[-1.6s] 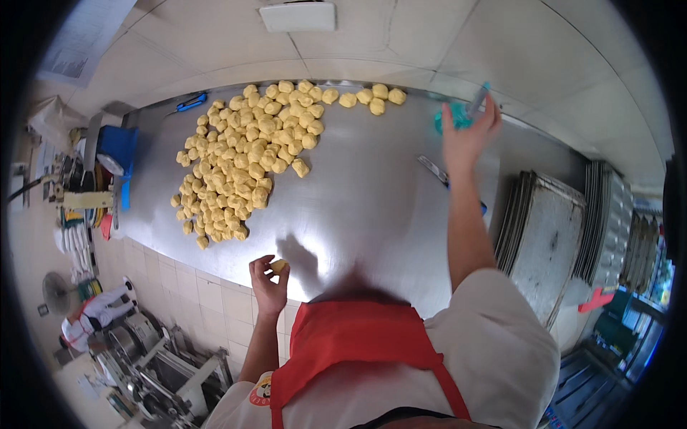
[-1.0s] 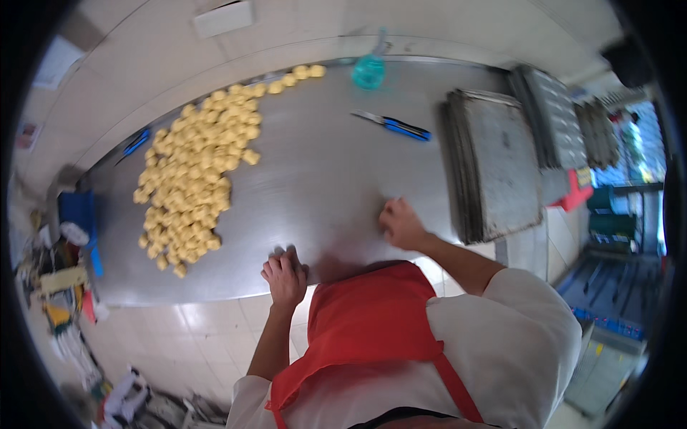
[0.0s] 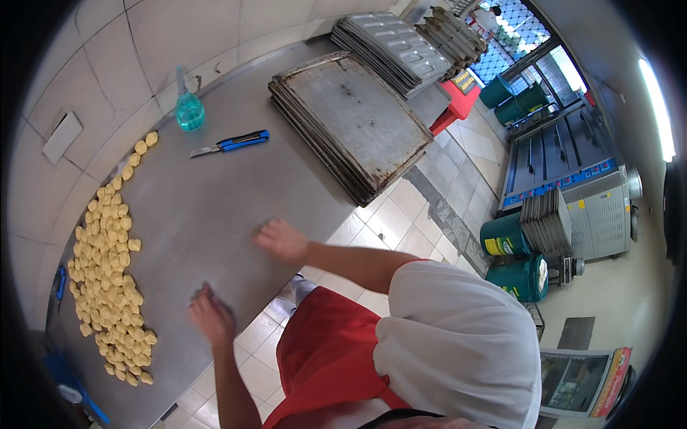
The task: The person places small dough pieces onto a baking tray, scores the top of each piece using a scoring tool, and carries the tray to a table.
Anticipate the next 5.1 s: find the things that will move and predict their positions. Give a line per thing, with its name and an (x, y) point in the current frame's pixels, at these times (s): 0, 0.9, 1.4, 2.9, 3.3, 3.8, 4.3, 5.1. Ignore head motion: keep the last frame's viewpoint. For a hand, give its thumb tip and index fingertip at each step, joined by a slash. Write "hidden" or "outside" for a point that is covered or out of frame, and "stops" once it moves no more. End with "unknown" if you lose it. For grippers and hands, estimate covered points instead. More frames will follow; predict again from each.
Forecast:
small yellow dough ball: hidden hidden (199, 278) hidden (301, 78) stops
small yellow dough ball: hidden hidden hidden (298, 84) (318, 72) stops
small yellow dough ball: hidden hidden hidden hidden (135, 294) (189, 283) hidden hidden
small yellow dough ball: hidden hidden hidden hidden (133, 241) (222, 270) hidden hidden
small yellow dough ball: hidden hidden hidden hidden hidden (219, 263) (137, 192) (137, 192)
left hand: (212, 296)/(204, 284) (221, 272)/(217, 264) (205, 272)/(190, 265) (179, 268)/(161, 260) (143, 298)/(129, 291) (194, 283)/(190, 284) (227, 317)/(216, 316) (183, 259)/(179, 254)
right hand: (261, 250)/(255, 245) (257, 250)/(250, 244) (260, 236)/(253, 229) (278, 94)/(273, 83) (141, 243)/(132, 235) (216, 281)/(212, 272) (274, 233)/(263, 226) (236, 223)/(224, 221)

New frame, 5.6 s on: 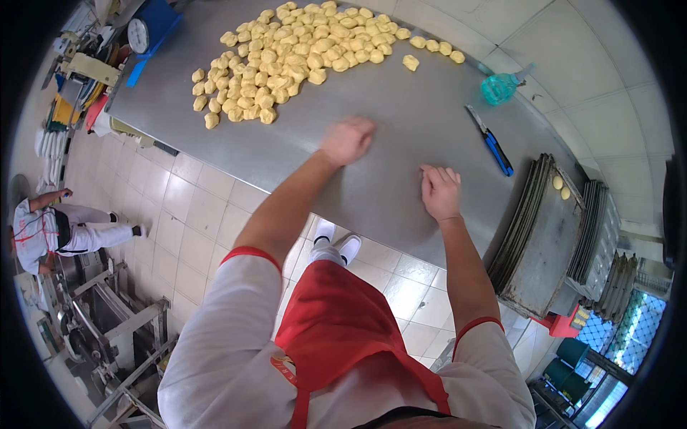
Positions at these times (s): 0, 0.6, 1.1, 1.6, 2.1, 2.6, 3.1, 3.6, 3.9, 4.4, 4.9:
small yellow dough ball: hidden hidden (371, 157) (572, 201) stops
small yellow dough ball: (410, 62) (410, 62) (410, 62) (410, 62) (410, 62) (410, 62) (447, 197) hidden hidden hidden hidden
left hand: (372, 139)/(373, 133) (368, 167)/(370, 164) (371, 160)/(377, 142) (570, 207)/(575, 193) (552, 199)/(565, 184) (291, 114)/(277, 101) (300, 191)/(304, 181) (340, 156)/(335, 151) (385, 143)/(382, 136) (377, 146)/(377, 136) (374, 147)/(378, 139)
right hand: (425, 178)/(423, 168) (419, 210)/(423, 200) (420, 209)/(424, 198) (576, 221)/(583, 212) (564, 205)/(570, 198) (434, 124)/(436, 107) (448, 200)/(447, 189) (439, 192)/(440, 183) (425, 180)/(422, 168) (431, 175)/(429, 165) (430, 175)/(428, 166)

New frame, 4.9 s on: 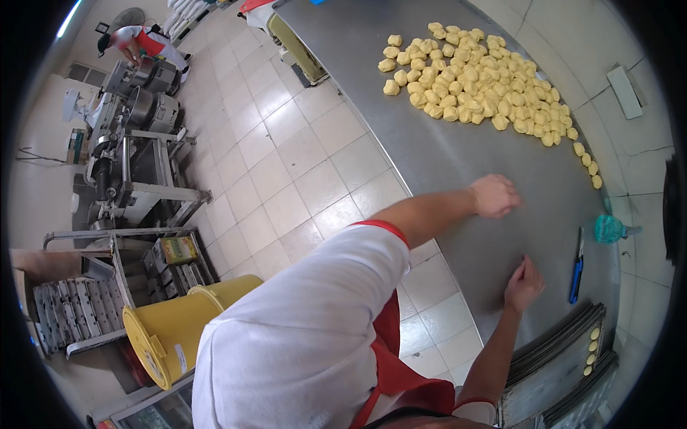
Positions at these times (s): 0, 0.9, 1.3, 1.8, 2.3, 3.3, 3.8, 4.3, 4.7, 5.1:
small yellow dough ball: hidden (550, 331) (576, 361) stops
small yellow dough ball: hidden (539, 243) (578, 345) stops
small yellow dough ball: hidden hidden hidden hidden (548, 142) hidden hidden hidden hidden (519, 296)
left hand: (504, 210)/(511, 206) (532, 249)/(540, 234) (573, 345)/(583, 338) (561, 291)/(573, 282) (501, 131)/(506, 117) (493, 224)/(506, 219) (507, 220)/(517, 215) (511, 217)/(515, 217) (506, 236)/(510, 235) (504, 230)/(513, 216)
right hand: (524, 262)/(528, 254) (540, 325)/(550, 321) (571, 357)/(579, 354) (571, 346)/(578, 341) (543, 145)/(551, 140) (491, 255)/(497, 252) (500, 257)/(509, 248) (515, 257)/(521, 251) (501, 264)/(508, 259) (510, 291)/(517, 287)

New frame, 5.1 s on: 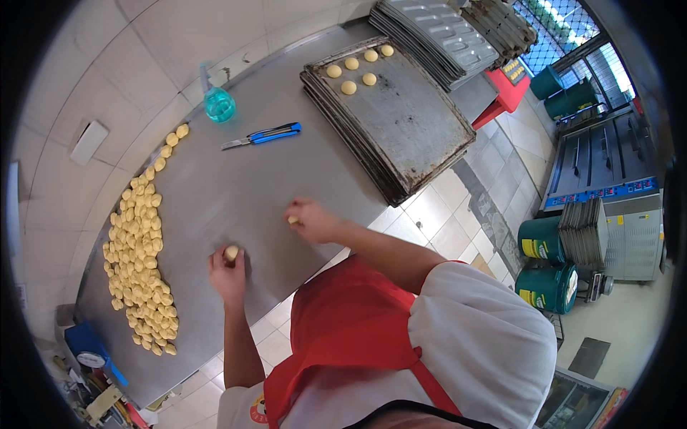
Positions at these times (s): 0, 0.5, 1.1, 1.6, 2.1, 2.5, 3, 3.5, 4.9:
small yellow dough ball: (231, 253) (381, 73) stops
small yellow dough ball: (293, 219) (399, 68) stops
small yellow dough ball: hidden hidden hidden (144, 225) hidden hidden hidden hidden (359, 110)
small yellow dough ball: hidden hidden hidden (156, 207) hidden hidden hidden hidden (381, 100)
left hand: (240, 253)/(226, 245) (386, 79)/(376, 66) (205, 190)/(186, 181) (156, 235)/(149, 226) (240, 259)/(235, 252) (244, 262)/(237, 253) (236, 250)/(233, 242) (232, 248)/(231, 241) (363, 120)/(353, 105)
right hand: (293, 226)/(288, 218) (396, 75)/(393, 63) (369, 77)/(366, 69) (160, 210)/(156, 200) (248, 246)/(242, 239) (273, 256)/(267, 246) (272, 248)/(263, 242) (269, 234)/(259, 230) (381, 109)/(377, 96)

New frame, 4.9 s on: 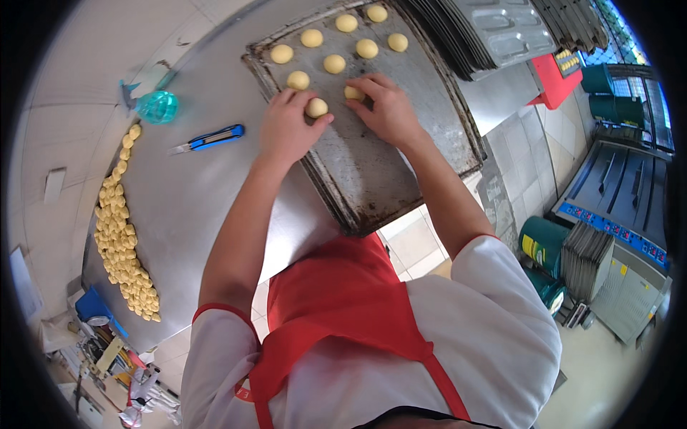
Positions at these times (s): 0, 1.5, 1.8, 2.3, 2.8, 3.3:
left hand: (326, 117)/(314, 95) (210, 270)/(203, 264) (180, 262)/(174, 255) (191, 261)/(183, 251) (200, 260)/(189, 251) (216, 251)/(211, 245)
right hand: (354, 103)/(351, 83) (266, 254)/(256, 244) (241, 202)/(239, 197) (242, 212)/(233, 207) (255, 224)/(245, 219) (253, 234)/(240, 232)

